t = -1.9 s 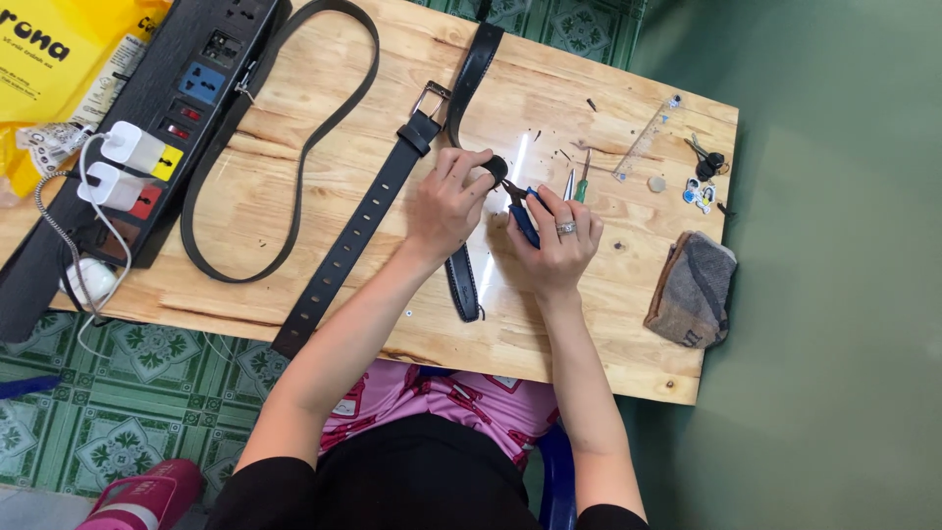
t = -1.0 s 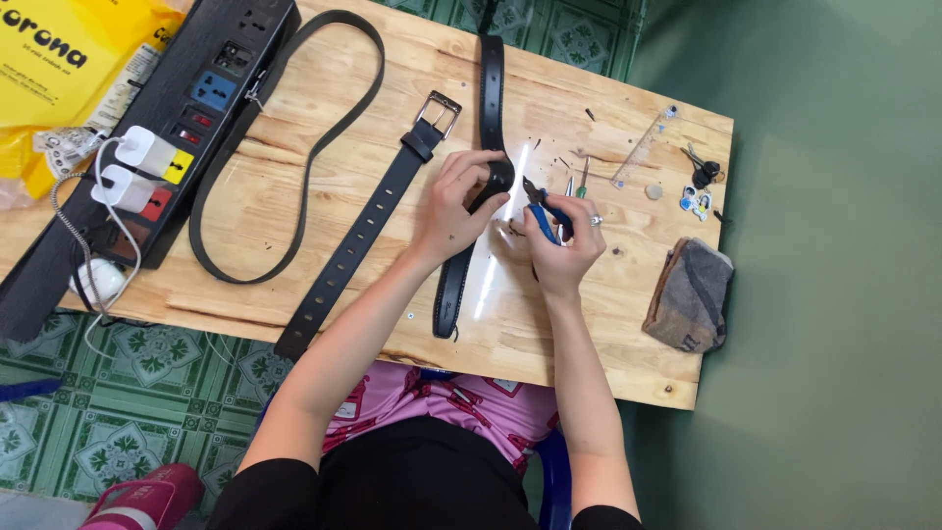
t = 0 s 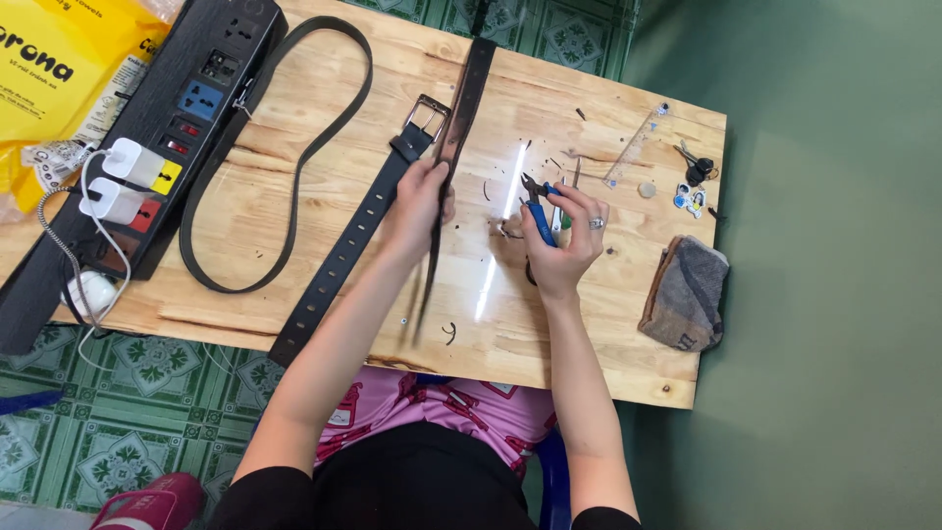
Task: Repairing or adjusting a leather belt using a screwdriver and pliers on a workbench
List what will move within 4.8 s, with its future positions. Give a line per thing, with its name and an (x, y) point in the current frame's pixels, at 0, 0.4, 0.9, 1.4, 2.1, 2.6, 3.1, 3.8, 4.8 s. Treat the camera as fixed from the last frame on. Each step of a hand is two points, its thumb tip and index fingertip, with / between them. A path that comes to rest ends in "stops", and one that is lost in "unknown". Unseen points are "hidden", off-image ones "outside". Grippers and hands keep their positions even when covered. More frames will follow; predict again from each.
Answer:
black stitched leather belt: (447, 171) (451, 172) (476, 168) (491, 177) stops
blue-handled cutting pliers: (540, 203) (543, 203) (535, 206) (522, 211) (515, 208) (513, 210) (513, 210) (522, 208) (513, 215)
left hand: (446, 166)/(449, 166) (466, 174)/(450, 164) (477, 169)/(481, 166) (492, 192)/(490, 183) stops
right hand: (524, 202)/(549, 196) (529, 201)/(554, 195) (520, 205)/(545, 199) (505, 211)/(536, 190) (503, 211)/(530, 194) (498, 211)/(526, 192) (500, 209)/(524, 191) (507, 206)/(535, 188) (495, 218)/(519, 194)

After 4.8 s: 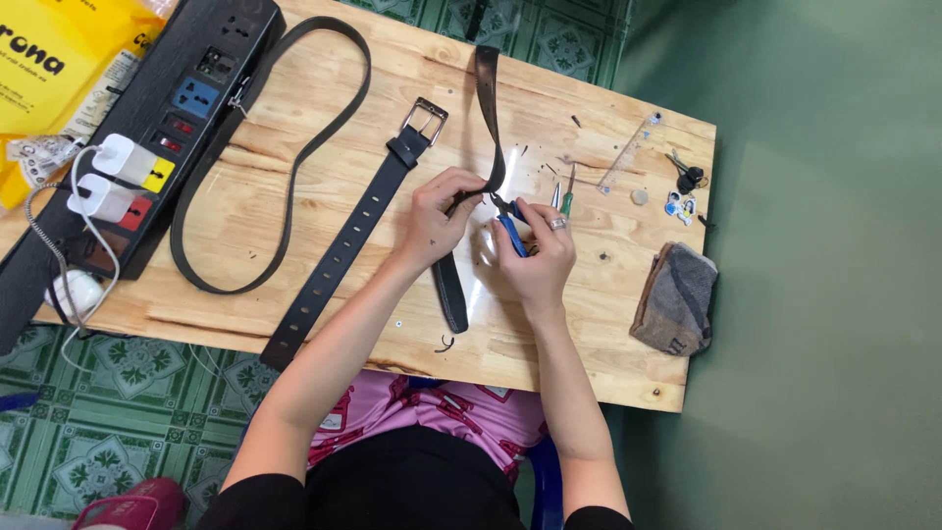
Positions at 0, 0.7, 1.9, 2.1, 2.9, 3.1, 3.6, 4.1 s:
blue-handled cutting pliers: (509, 219) (511, 216) (511, 215) (510, 216) (513, 217) (509, 215) (527, 216) (532, 212)
left hand: (486, 192)/(490, 187) (489, 193)/(493, 182) (489, 195)/(491, 184) (488, 193)/(491, 185) (488, 194)/(491, 183) (488, 191)/(492, 179) (481, 189)/(485, 181) (480, 189)/(480, 160)
right hand: (492, 222)/(516, 200) (500, 216)/(503, 203) (495, 215)/(523, 192) (495, 216)/(521, 196) (499, 218)/(509, 204) (506, 214)/(503, 210) (537, 214)/(514, 209) (516, 212)/(534, 198)

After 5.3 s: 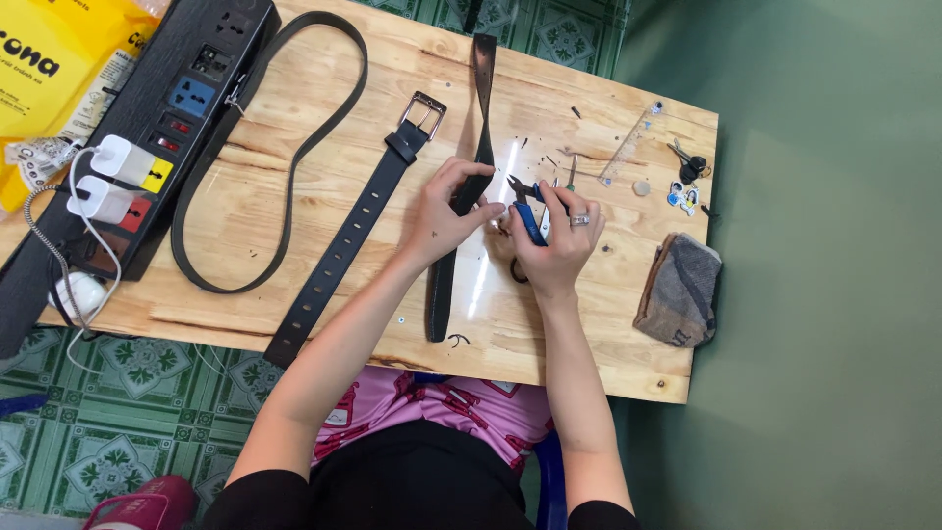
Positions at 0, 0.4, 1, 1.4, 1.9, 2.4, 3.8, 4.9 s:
black stitched leather belt: (475, 183) (476, 175) (485, 173) (489, 178) (484, 192) (479, 187) (475, 195) (493, 208)
blue-handled cutting pliers: (527, 205) (520, 206) (515, 208) (514, 209) (512, 215) (506, 210) (500, 215) (519, 219)
left hand: (502, 204)/(492, 170) (483, 176)/(477, 166) (486, 184)/(486, 173) (488, 189)/(487, 178) (488, 205)/(488, 194) (478, 185)/(480, 185) (480, 187)/(471, 168) (489, 195)/(493, 191)
right hand: (513, 201)/(540, 183) (506, 205)/(533, 185) (503, 208)/(527, 191) (503, 209)/(525, 193) (502, 214)/(518, 197) (497, 214)/(513, 192) (494, 224)/(502, 190) (509, 209)/(519, 196)

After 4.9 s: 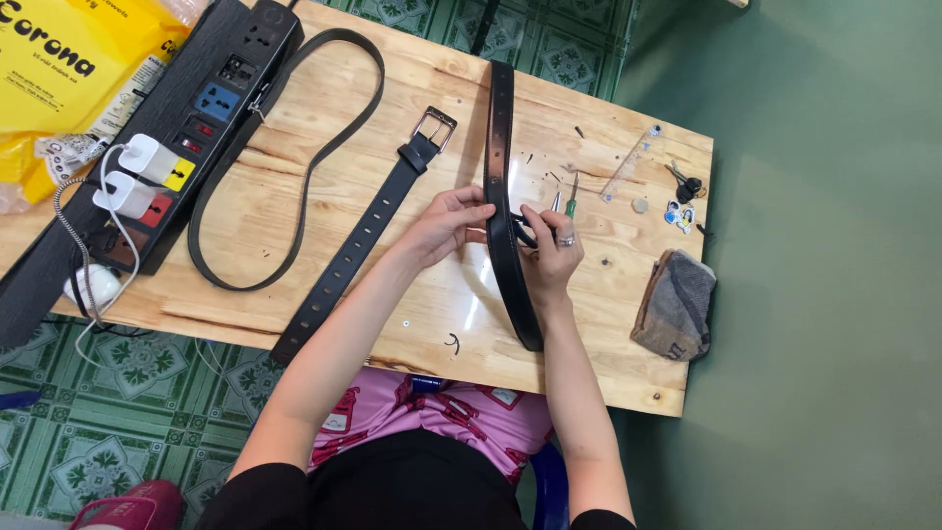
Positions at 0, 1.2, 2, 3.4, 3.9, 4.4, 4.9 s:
black stitched leather belt: (499, 218) (519, 228) (525, 234) (523, 232) (517, 238) (509, 241) (518, 246)
blue-handled cutting pliers: (524, 230) (539, 241) (506, 250) hidden hidden hidden hidden
left hand: (495, 206)/(499, 203) (519, 247)/(516, 236) (407, 416)/(408, 395) (357, 341)/(357, 330) (414, 410)/(408, 395) (410, 460)/(400, 444) (428, 268)/(424, 208)
right hand: (515, 220)/(525, 207) (513, 230)/(526, 224) (493, 239)/(518, 229) (501, 236)/(516, 237) (491, 244)/(512, 250) (479, 244)/(498, 259) (501, 241)/(517, 259)

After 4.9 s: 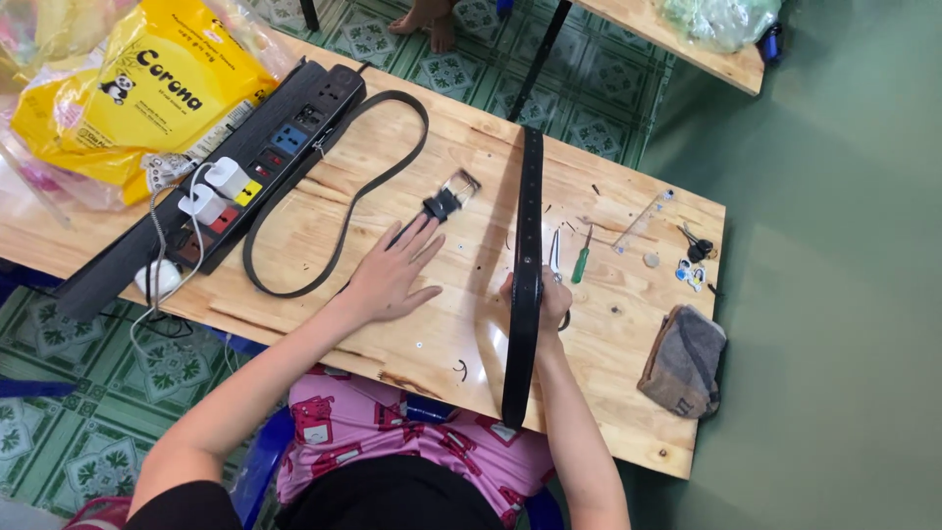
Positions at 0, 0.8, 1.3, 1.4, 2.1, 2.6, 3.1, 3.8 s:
black stitched leather belt: (527, 278) (535, 268) (533, 263) (530, 264) (502, 241) (509, 245) (510, 244) (493, 230)
blue-handled cutting pliers: hidden hidden hidden hidden (588, 261) (607, 256) (605, 264) (528, 260)
black perforated belt with silver buckle: (387, 250) (413, 182) (392, 226) stops
left hand: (443, 292)/(446, 238) (484, 146)/(475, 101) (497, 225)/(506, 253) (511, 281)/(508, 273) (509, 260)/(505, 236) (510, 262)/(515, 233) (510, 261)/(518, 229) (498, 235)/(501, 228)
right hand: (512, 273)/(526, 291) (522, 264)/(532, 282) (526, 263)/(534, 281) (528, 260)/(534, 282) (572, 261)/(613, 247) (588, 269)/(632, 243) (590, 273)/(613, 259) (518, 263)/(525, 244)

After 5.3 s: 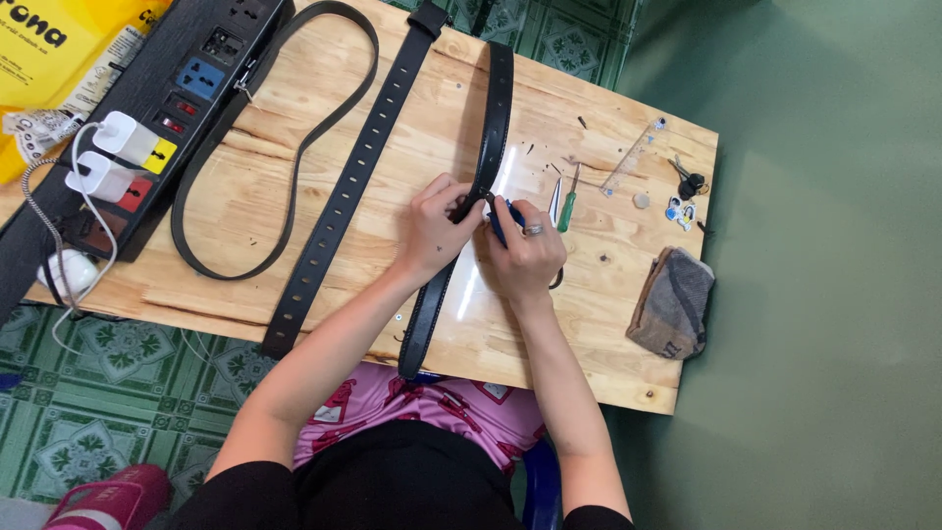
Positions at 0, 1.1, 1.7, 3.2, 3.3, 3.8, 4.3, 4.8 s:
black stitched leather belt: (474, 199) (464, 191) (476, 195) (477, 192) (479, 193) (483, 195) (469, 190) (451, 185)
blue-handled cutting pliers: (502, 215) (507, 234) (509, 213) stops
left hand: (484, 203)/(481, 193) (476, 193)/(475, 184) (487, 198)/(482, 188) (484, 195)/(482, 183) (485, 196)/(483, 186) (488, 199)/(485, 192) (478, 192)/(478, 181) (462, 179)/(461, 161)

